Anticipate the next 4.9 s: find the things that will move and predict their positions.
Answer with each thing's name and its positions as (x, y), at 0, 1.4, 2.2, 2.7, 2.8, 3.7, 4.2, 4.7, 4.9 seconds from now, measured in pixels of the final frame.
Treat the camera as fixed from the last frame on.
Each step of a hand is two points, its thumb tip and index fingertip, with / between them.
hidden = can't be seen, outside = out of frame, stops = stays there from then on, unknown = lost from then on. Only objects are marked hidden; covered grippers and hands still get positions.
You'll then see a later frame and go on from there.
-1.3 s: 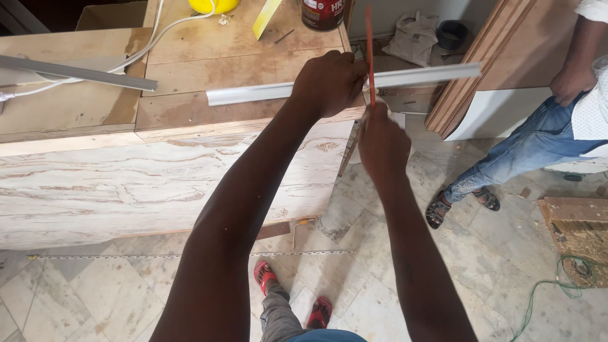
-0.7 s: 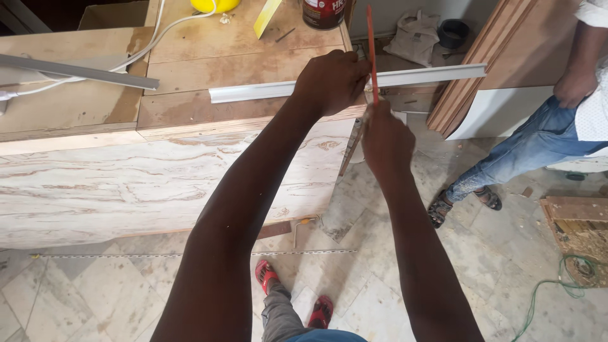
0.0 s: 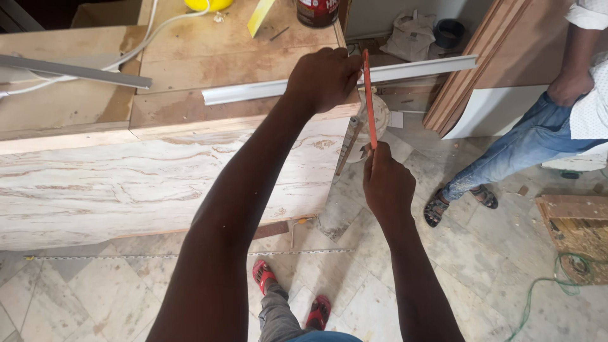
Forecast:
orange hacksaw: (371, 119) (366, 76) (370, 118) (371, 96) (370, 99) (367, 79) (369, 83) (369, 112) (367, 81)
right hand: (368, 152)/(373, 152) (361, 106)/(371, 108) (368, 153)/(373, 147) (367, 134)/(376, 130) (367, 136)/(376, 133) (363, 117)/(373, 116) (364, 120)/(372, 120) (361, 143)/(369, 138) (363, 118)/(371, 115)

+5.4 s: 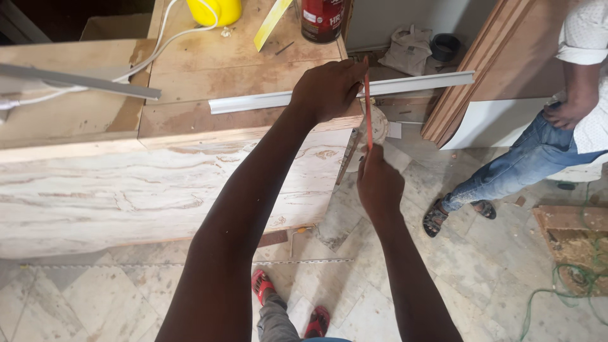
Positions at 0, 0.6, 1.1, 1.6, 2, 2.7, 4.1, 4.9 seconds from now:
orange hacksaw: (369, 123) (370, 95) (368, 124) (374, 116) (375, 103) (372, 124) (374, 103) (370, 117)
right hand: (364, 146)/(371, 143) (364, 129)/(372, 129) (363, 150)/(371, 146) (367, 149)/(372, 145) (369, 137)/(376, 137) (364, 150)/(371, 146) (365, 134)/(373, 130) (364, 144)/(372, 139)

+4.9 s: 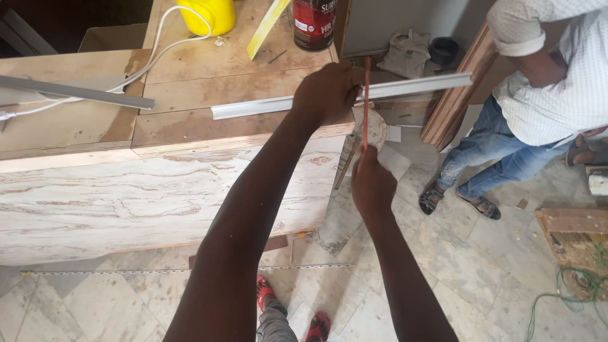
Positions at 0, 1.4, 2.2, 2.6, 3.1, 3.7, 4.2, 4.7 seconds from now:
orange hacksaw: (366, 123) (369, 131) (369, 135) (368, 123) (370, 134) (370, 105) (370, 137) (371, 116)
right hand: (359, 150)/(368, 145) (364, 157)/(372, 155) (362, 159)/(370, 153) (361, 156)/(369, 150) (360, 166)/(367, 163) (361, 139)/(369, 135) (363, 163)/(372, 161) (362, 148)/(371, 146)

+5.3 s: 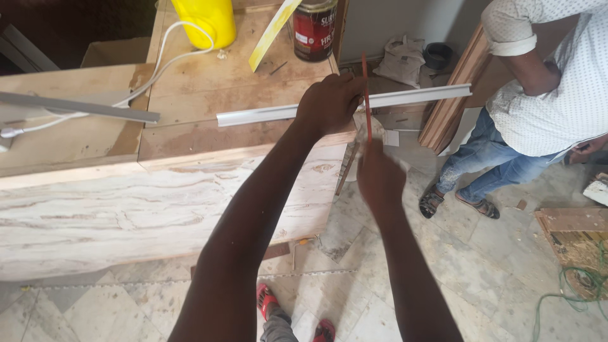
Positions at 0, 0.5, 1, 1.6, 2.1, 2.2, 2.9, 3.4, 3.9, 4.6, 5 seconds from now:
orange hacksaw: (369, 119) (371, 134) (368, 105) (370, 138) (368, 107) (368, 113) (367, 101) (368, 126) (370, 138) (372, 107) (368, 98)
right hand: (362, 154)/(370, 154) (364, 163)/(371, 159) (364, 142)/(371, 138) (364, 168)/(374, 165) (363, 142)/(369, 140) (362, 148)/(367, 146) (363, 138)/(369, 136) (361, 159)/(368, 156) (365, 169)/(372, 167) (362, 141)/(367, 135) (362, 133)/(368, 126)

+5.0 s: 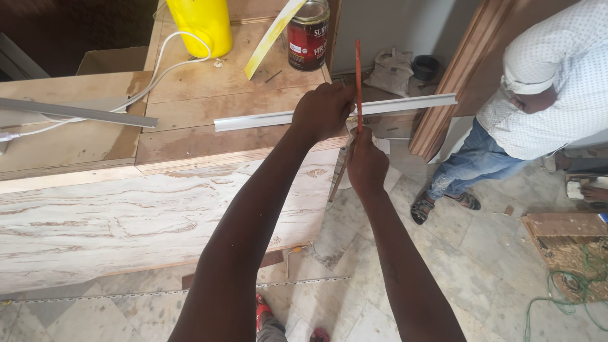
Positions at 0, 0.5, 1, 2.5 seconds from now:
orange hacksaw: (359, 106) (357, 111) (359, 111) (365, 141)
left hand: (350, 107)/(351, 97) (347, 107)/(346, 97) (341, 96)/(341, 92) (350, 110)/(347, 106)
right hand: (353, 140)/(360, 134) (354, 144)/(360, 140) (357, 144)/(361, 137) (362, 172)/(368, 170)

